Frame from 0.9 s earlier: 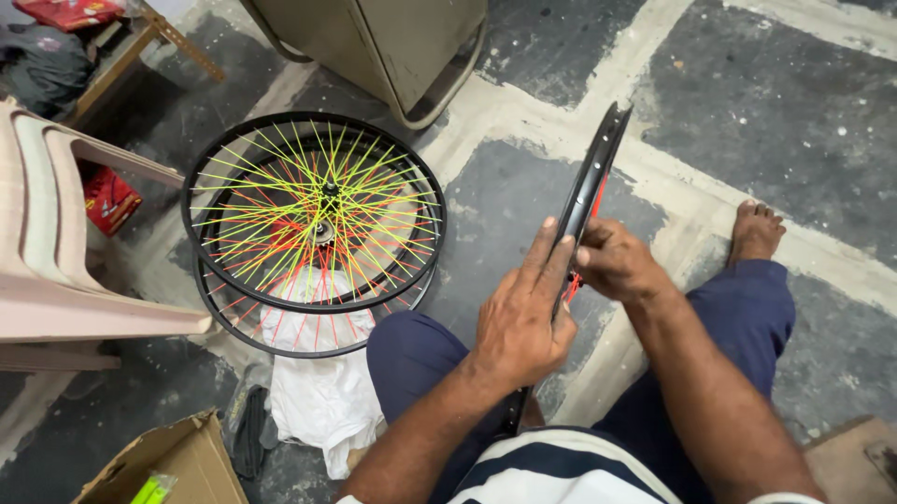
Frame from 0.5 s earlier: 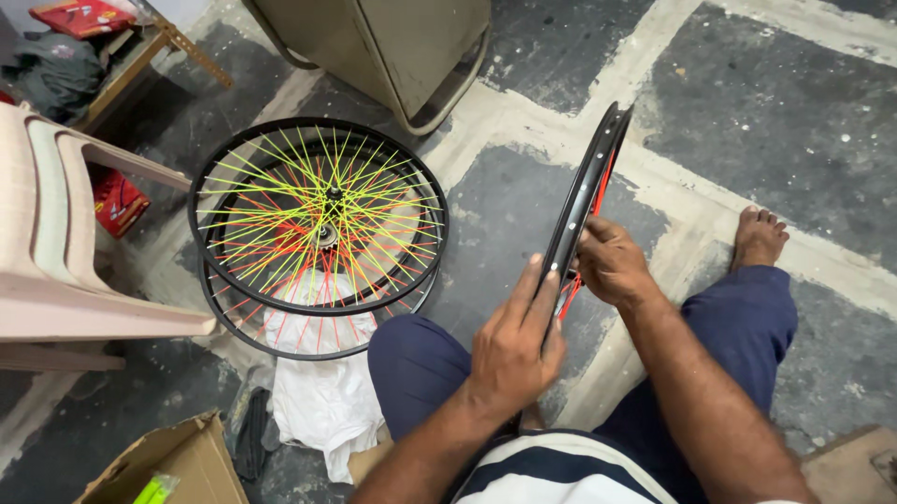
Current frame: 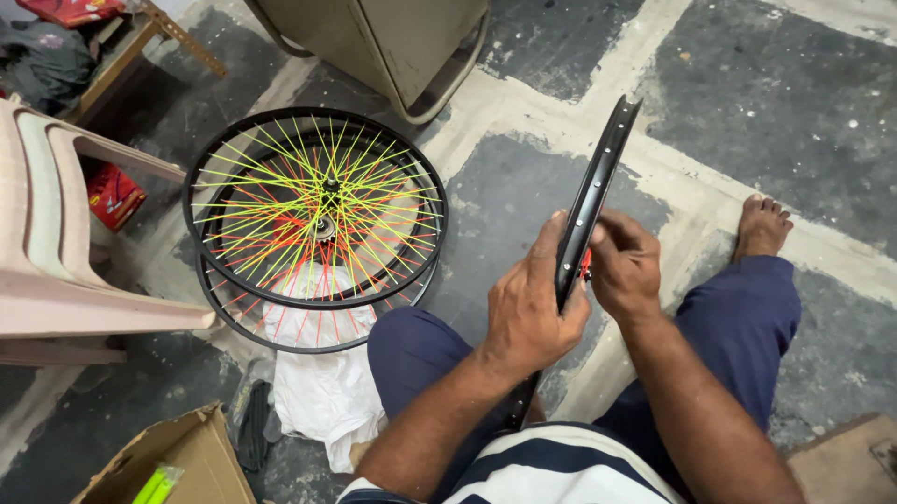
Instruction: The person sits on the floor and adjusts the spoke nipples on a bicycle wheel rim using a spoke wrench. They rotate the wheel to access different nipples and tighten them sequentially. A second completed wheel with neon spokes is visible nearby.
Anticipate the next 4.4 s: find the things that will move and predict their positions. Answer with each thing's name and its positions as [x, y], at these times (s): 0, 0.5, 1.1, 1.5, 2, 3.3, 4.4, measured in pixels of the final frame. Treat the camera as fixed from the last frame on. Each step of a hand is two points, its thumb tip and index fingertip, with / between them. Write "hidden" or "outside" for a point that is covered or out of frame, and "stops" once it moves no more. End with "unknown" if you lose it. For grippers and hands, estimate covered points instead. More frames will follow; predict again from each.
small metal spoke wrench: hidden hidden [604, 249] [586, 235] [562, 216] [608, 243] hidden
left hand: [577, 288]/[553, 209] [561, 222]/[587, 211] [557, 222]/[574, 231] [555, 226]/[584, 223] [562, 226]/[583, 238] [553, 232]/[579, 239] [568, 210]/[594, 236]
right hand: [590, 234]/[587, 215] [583, 249]/[588, 204] [567, 233]/[589, 245] [571, 246]/[560, 207] [580, 239]/[575, 205] [568, 227]/[581, 218] [589, 244]/[570, 206]

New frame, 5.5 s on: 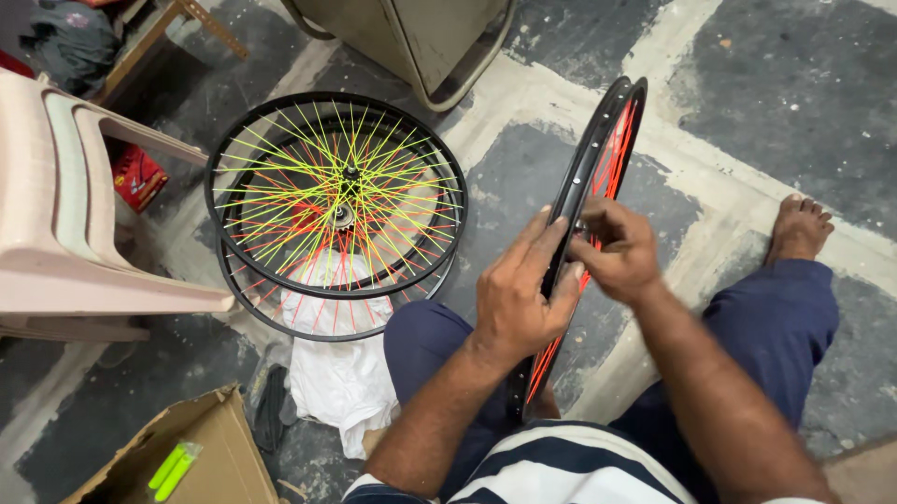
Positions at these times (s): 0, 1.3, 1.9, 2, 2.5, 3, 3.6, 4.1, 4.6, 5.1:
left hand: [575, 269]/[561, 216] [567, 273]/[562, 220] [576, 280]/[570, 227] [577, 297]/[563, 239] [591, 285]/[575, 214] [553, 236]/[582, 218] [566, 228]/[598, 229] [566, 226]/[599, 239] [564, 232]/[597, 238] [562, 234]/[592, 231]
right hand: [570, 233]/[577, 217] [581, 231]/[586, 211] [567, 239]/[578, 214] [570, 238]/[583, 215] [603, 246]/[609, 228] [574, 220]/[599, 212] [577, 239]/[593, 209] [579, 247]/[585, 212] [582, 245]/[585, 212] [574, 240]/[587, 214]

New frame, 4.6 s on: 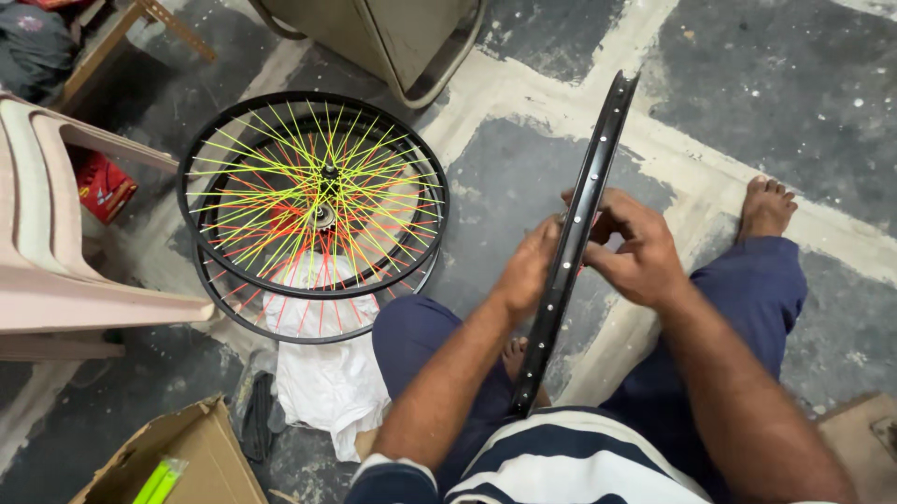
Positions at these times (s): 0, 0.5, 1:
left hand: [551, 224]/[584, 229] [549, 226]/[579, 222] [572, 305]/[532, 238]

